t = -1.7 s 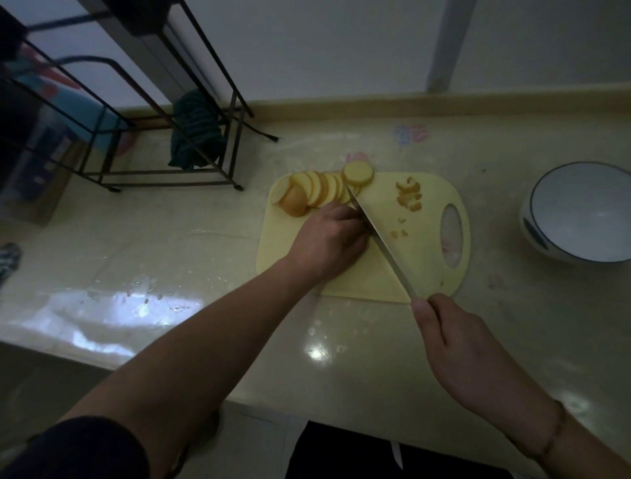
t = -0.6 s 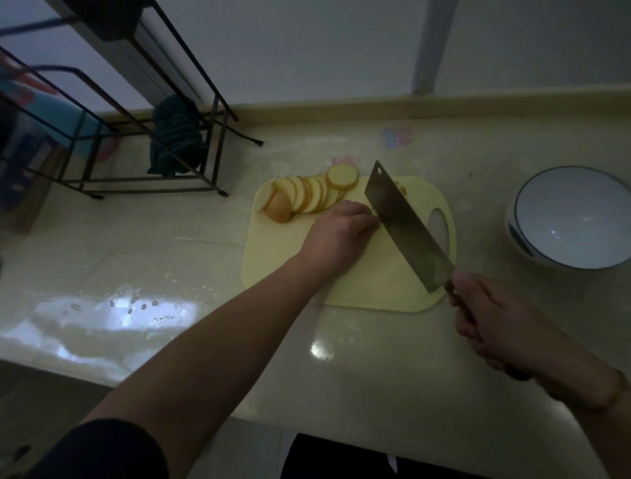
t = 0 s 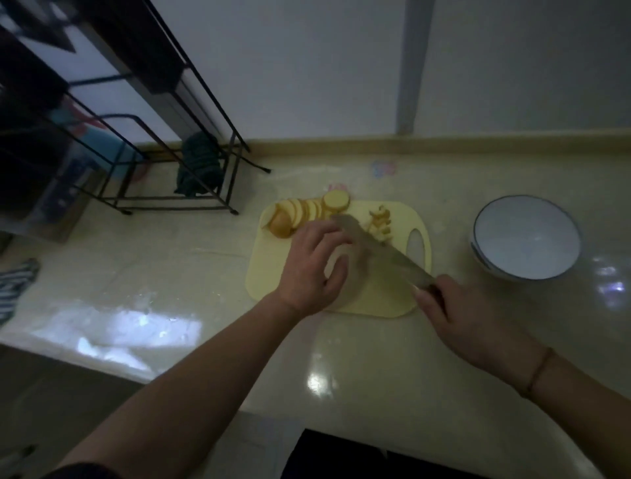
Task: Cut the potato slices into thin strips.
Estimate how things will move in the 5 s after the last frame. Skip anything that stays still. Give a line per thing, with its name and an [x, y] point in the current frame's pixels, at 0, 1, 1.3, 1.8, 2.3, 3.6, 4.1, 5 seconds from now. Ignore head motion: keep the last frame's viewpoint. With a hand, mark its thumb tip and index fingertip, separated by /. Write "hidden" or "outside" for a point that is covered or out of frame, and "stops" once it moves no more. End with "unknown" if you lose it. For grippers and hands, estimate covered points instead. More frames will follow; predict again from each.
steel cleaver with dark handle: [394, 263] [413, 286] [391, 278] [385, 281] [388, 274] [400, 282] [395, 260] [393, 266]
round potato slice: [336, 200] [336, 200] [336, 200] [338, 200] [316, 197] hidden [324, 258] [325, 258]
left hand: [344, 250]/[347, 237] [391, 272]/[376, 263] [352, 217]/[344, 203] [342, 209]/[339, 181] [331, 208]/[313, 179] [385, 252]/[363, 241] [305, 221]/[303, 209] [330, 271]/[326, 248]
right hand: [417, 291]/[428, 302] [410, 303]/[421, 277] [424, 324]/[450, 312] [419, 314]/[441, 313] [426, 311]/[428, 312] [411, 315]/[436, 314] [419, 299]/[427, 317] [422, 286]/[411, 319]

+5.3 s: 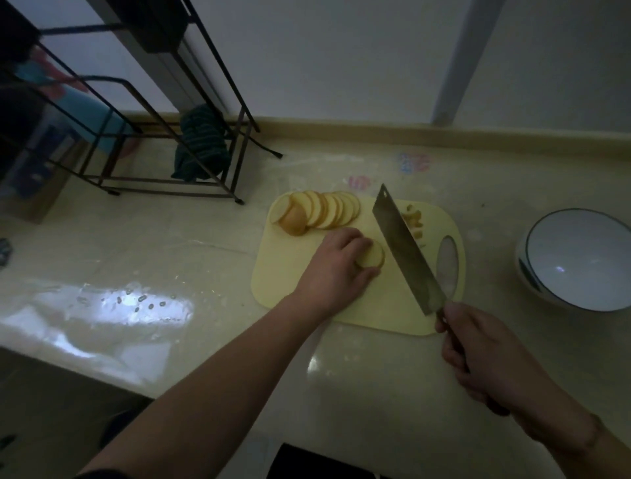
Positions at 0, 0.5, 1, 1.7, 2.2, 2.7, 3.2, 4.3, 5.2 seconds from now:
steel cleaver with dark handle: [416, 269] [411, 261] [411, 272] [411, 268] [402, 290] [403, 290] [396, 291] [393, 290] [396, 280]
round potato slice: [369, 255] [378, 252] [387, 249] [381, 246] [377, 257] [373, 257] [374, 260] [371, 264] [369, 264]
left hand: [373, 271]/[364, 243] [383, 256]/[385, 239] [381, 256]/[381, 241] [381, 255]/[381, 243] [370, 265]/[371, 256] [367, 267]/[366, 255] [366, 268]/[368, 255] [364, 266]/[365, 259] [364, 265]/[365, 259]
right hand: [446, 300]/[436, 332] [430, 291]/[424, 320] [435, 310]/[431, 343] [435, 305]/[431, 339] [427, 337]/[425, 365] [431, 339]/[426, 365] [424, 341]/[417, 365] [422, 339]/[422, 370] [423, 322]/[419, 353]

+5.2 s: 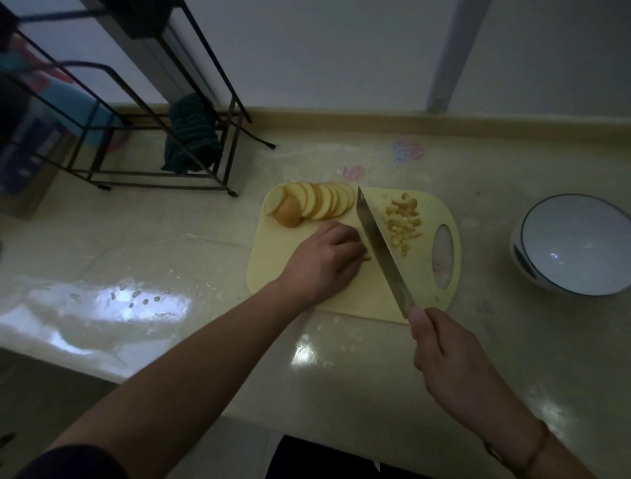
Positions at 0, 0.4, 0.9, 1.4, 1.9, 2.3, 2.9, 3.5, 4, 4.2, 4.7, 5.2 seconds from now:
steel cleaver with dark handle: [390, 269] [384, 275] [386, 280] [386, 272] [382, 268] [380, 264] [380, 273] [381, 272] [385, 269] [382, 269] [378, 276] [378, 276]
right hand: [418, 310]/[415, 341] [411, 319]/[418, 357] [413, 325]/[410, 356] [416, 309]/[416, 344] [412, 314]/[412, 345] [406, 301]/[406, 335] [407, 316]/[413, 349] [411, 314]/[409, 343] [419, 308]/[419, 343] [413, 314]/[418, 348] [408, 328]/[410, 356] [410, 320]/[412, 348]

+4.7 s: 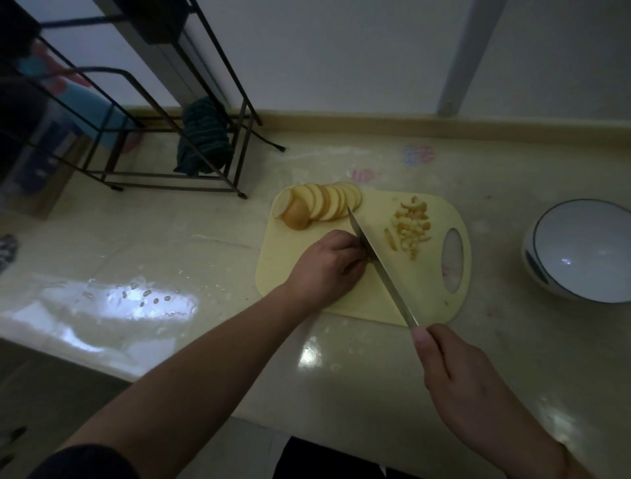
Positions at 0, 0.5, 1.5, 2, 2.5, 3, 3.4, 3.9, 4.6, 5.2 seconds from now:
steel cleaver with dark handle: [387, 279] [388, 279] [402, 286] [402, 305] [409, 334] [408, 313] [400, 321] [450, 282] [421, 267] [413, 274]
left hand: [361, 259]/[362, 256] [361, 258]/[364, 256] [347, 244]/[356, 239] [407, 277]/[373, 272] [354, 237]/[349, 231] [354, 265]/[353, 261] [370, 281]/[355, 271] [336, 257]/[336, 236] [353, 266]/[363, 232] [357, 265]/[368, 236]
right hand: [418, 333]/[419, 360] [420, 324]/[421, 353] [425, 326]/[428, 351] [405, 325]/[414, 344] [482, 419]/[462, 399] [445, 372]/[441, 355] [445, 393]/[436, 363] [503, 340]/[489, 364] [452, 308]/[449, 341] [445, 306]/[438, 338]

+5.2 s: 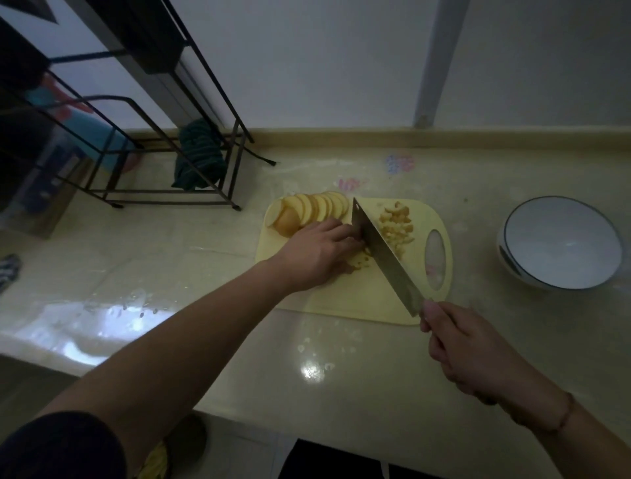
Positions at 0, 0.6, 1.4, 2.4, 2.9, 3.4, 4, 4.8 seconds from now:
steel cleaver with dark handle: [394, 271] [426, 257] [396, 265] [390, 267] [391, 275] [390, 275] [389, 269] [389, 274]
round potato slice: [357, 259] [361, 256] [379, 258] [376, 264] hidden hidden [375, 266] hidden
left hand: [346, 268]/[355, 241] [349, 260]/[377, 238] [376, 273]/[364, 246] [370, 276]/[365, 257] [373, 269]/[370, 263] [371, 267]/[370, 259] stops
right hand: [424, 298]/[421, 330] [456, 298]/[445, 328] [415, 303]/[418, 334] [408, 296]/[413, 326] [411, 311]/[415, 342] [412, 310]/[414, 342] [407, 304]/[412, 337] [413, 307]/[419, 341]

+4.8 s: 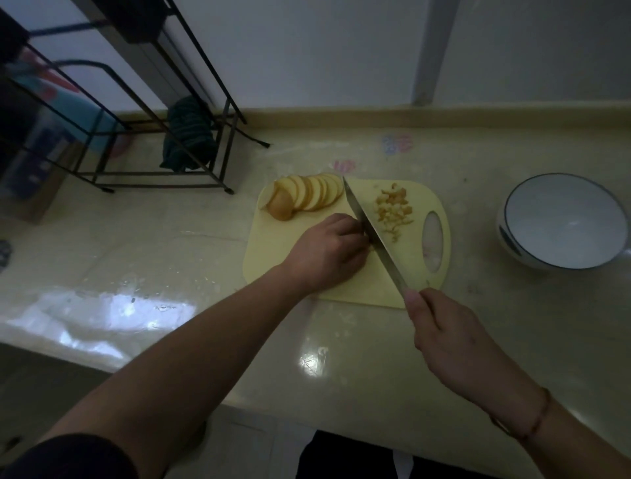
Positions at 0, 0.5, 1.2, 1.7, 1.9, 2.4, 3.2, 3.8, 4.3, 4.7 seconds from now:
steel cleaver with dark handle: [384, 254] [386, 260] [396, 246] [383, 255] [387, 263] [383, 256] [380, 257] [387, 271] [400, 246] [375, 255]
left hand: [364, 248]/[364, 241] [363, 247]/[365, 240] [366, 248]/[364, 242] [363, 248]/[361, 244] [363, 246]/[362, 242] [363, 246]/[363, 243] [356, 253]/[354, 245] [358, 248]/[358, 242] [359, 247]/[356, 245] [354, 249]/[351, 244]
right hand: [407, 287]/[414, 323] [413, 297]/[418, 333] [423, 276]/[418, 308] [410, 292]/[421, 330] [417, 305]/[424, 342] [408, 290]/[417, 327] [411, 294]/[421, 333] [423, 320]/[426, 351] [430, 276]/[429, 312] [407, 291]/[416, 329]

